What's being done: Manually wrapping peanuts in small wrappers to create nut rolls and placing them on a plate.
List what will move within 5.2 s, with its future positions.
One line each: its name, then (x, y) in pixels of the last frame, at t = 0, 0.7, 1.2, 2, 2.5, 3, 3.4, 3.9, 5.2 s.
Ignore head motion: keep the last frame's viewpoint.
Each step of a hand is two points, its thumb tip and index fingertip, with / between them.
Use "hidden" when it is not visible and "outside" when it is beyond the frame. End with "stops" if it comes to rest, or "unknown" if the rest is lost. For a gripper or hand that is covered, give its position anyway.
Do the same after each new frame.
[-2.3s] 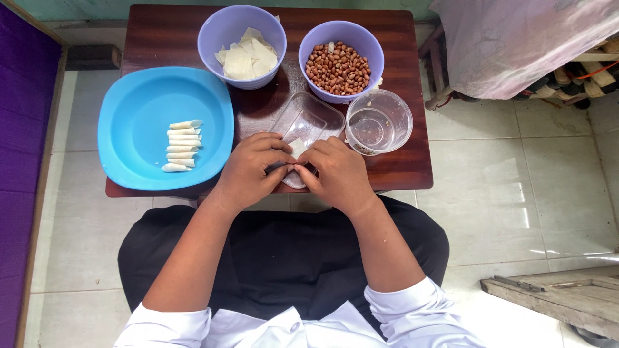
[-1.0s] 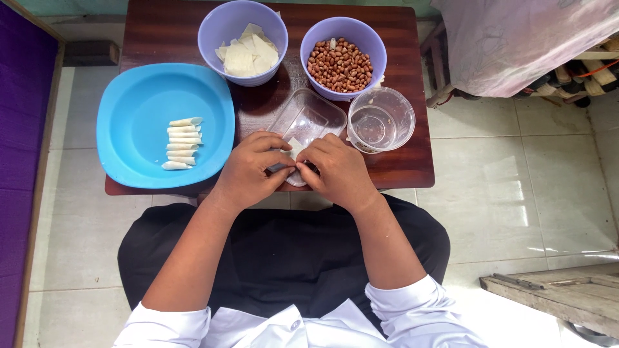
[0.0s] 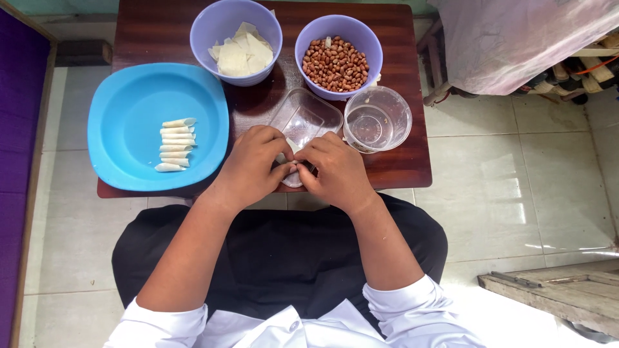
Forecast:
small white pastry wrapper: (291, 152) (294, 174) (297, 178) (301, 175) (296, 171) (296, 166) (298, 163) (305, 160) (301, 156)
left hand: (290, 166)/(288, 161) (288, 177)/(282, 173) (291, 184)/(287, 183) (304, 194)/(295, 179) (297, 179)/(293, 177) (295, 173)/(298, 174) (301, 176)/(307, 168) (305, 179)/(300, 156) (301, 161)/(300, 157)
right hand: (297, 166)/(299, 161) (286, 189)/(293, 171) (293, 186)/(299, 176) (296, 184)/(304, 174) (294, 183)/(300, 170) (296, 174)/(302, 161) (299, 169)/(304, 157) (302, 164)/(309, 149) (306, 164)/(318, 152)

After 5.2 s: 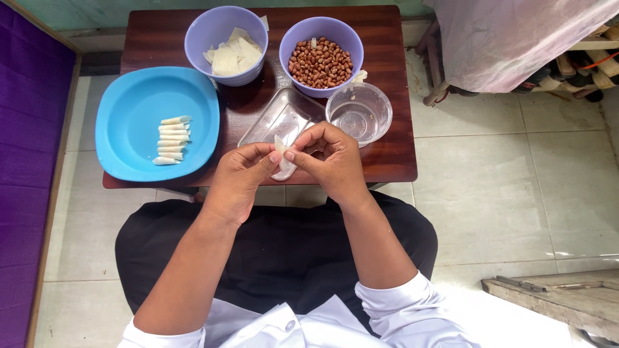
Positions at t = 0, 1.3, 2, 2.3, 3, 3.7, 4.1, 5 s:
small white pastry wrapper: (280, 146) (291, 147) (296, 147) (298, 157) (289, 162) (288, 159) (292, 161) (293, 178)
left hand: (281, 151)/(282, 148) (293, 157)/(302, 144) (288, 159)/(283, 132) (290, 167)/(285, 135) (286, 171)/(277, 124) (280, 163)/(267, 123) (287, 171)/(264, 124) (284, 176)/(282, 142)
right hand: (283, 153)/(295, 142) (285, 157)/(300, 138) (290, 152)/(308, 131) (291, 164)/(307, 134) (284, 180)/(296, 137) (279, 171)/(280, 153) (285, 165)/(287, 152) (292, 181)/(292, 178)

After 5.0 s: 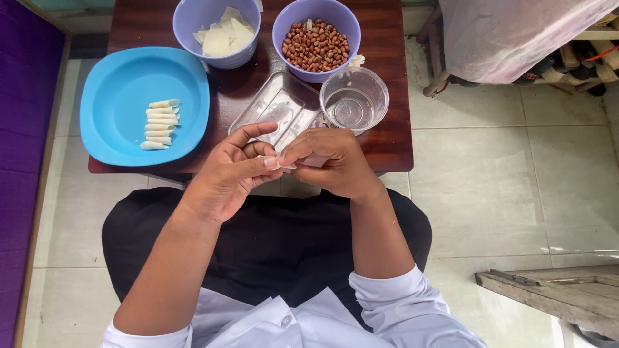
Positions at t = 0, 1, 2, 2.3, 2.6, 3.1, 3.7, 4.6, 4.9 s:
small white pastry wrapper: (283, 164) (277, 155) (255, 182) (229, 204) (207, 224) (179, 249) (173, 162) (136, 99) (145, 100)
left hand: (275, 162)/(273, 127) (273, 159)/(252, 109) (257, 186)/(230, 138) (238, 205)/(207, 160) (220, 222)/(187, 180) (195, 244)/(155, 202) (126, 185)/(111, 152) (131, 110)/(138, 100) (133, 109)/(146, 102)
right hand: (282, 168)/(282, 164) (282, 156)/(286, 143) (256, 189)/(254, 166) (234, 206)/(229, 189) (215, 223)/(209, 209) (184, 246)/(171, 228) (191, 162)/(192, 141) (152, 94)/(144, 86) (157, 94)/(151, 92)

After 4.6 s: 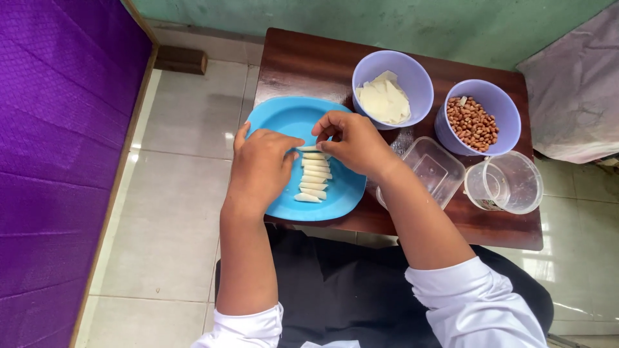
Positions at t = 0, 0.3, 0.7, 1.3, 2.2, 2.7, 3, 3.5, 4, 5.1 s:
left hand: (292, 155)/(302, 147) (291, 154)/(304, 148) (288, 156)/(305, 152) (301, 159)/(308, 153) (303, 164)/(305, 144) (357, 201)/(361, 165) (376, 195)/(379, 160) (392, 160)/(386, 113) (392, 156)/(380, 118) (396, 162)/(387, 128)
right hand: (322, 145)/(315, 136) (322, 144)/(314, 141) (321, 147)/(316, 145) (324, 148)/(317, 146) (334, 160)/(329, 143) (391, 217)/(390, 196) (432, 227)/(434, 210) (416, 121)/(409, 112) (382, 118)/(374, 104) (383, 118)/(379, 112)

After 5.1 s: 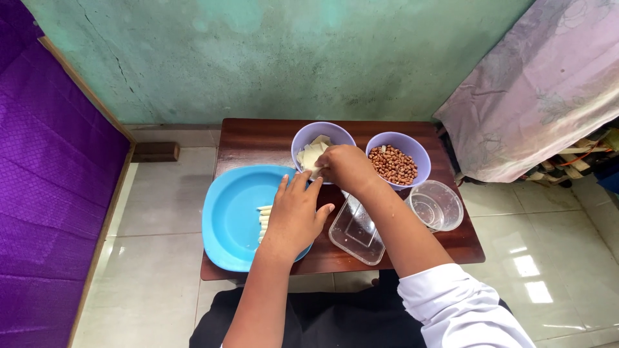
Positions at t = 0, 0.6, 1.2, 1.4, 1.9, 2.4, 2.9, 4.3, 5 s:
small white pastry wrapper: hidden (322, 168) (321, 167) (320, 162) (341, 174) (337, 190) (338, 207) (350, 211) (348, 210)
left hand: (332, 206)/(320, 180) (331, 207)/(320, 185) (331, 207)/(320, 187) (331, 208)/(321, 186) (330, 204)/(319, 175) (342, 204)/(338, 197) (344, 213)/(336, 206) (348, 219)/(346, 211) (343, 216)/(343, 212)
right hand: (324, 173)/(320, 169) (334, 173)/(325, 166) (329, 175)/(318, 161) (326, 173)/(318, 157) (346, 169)/(337, 166) (342, 191)/(345, 182) (340, 219)/(349, 212) (359, 221)/(357, 216) (355, 217)/(354, 212)

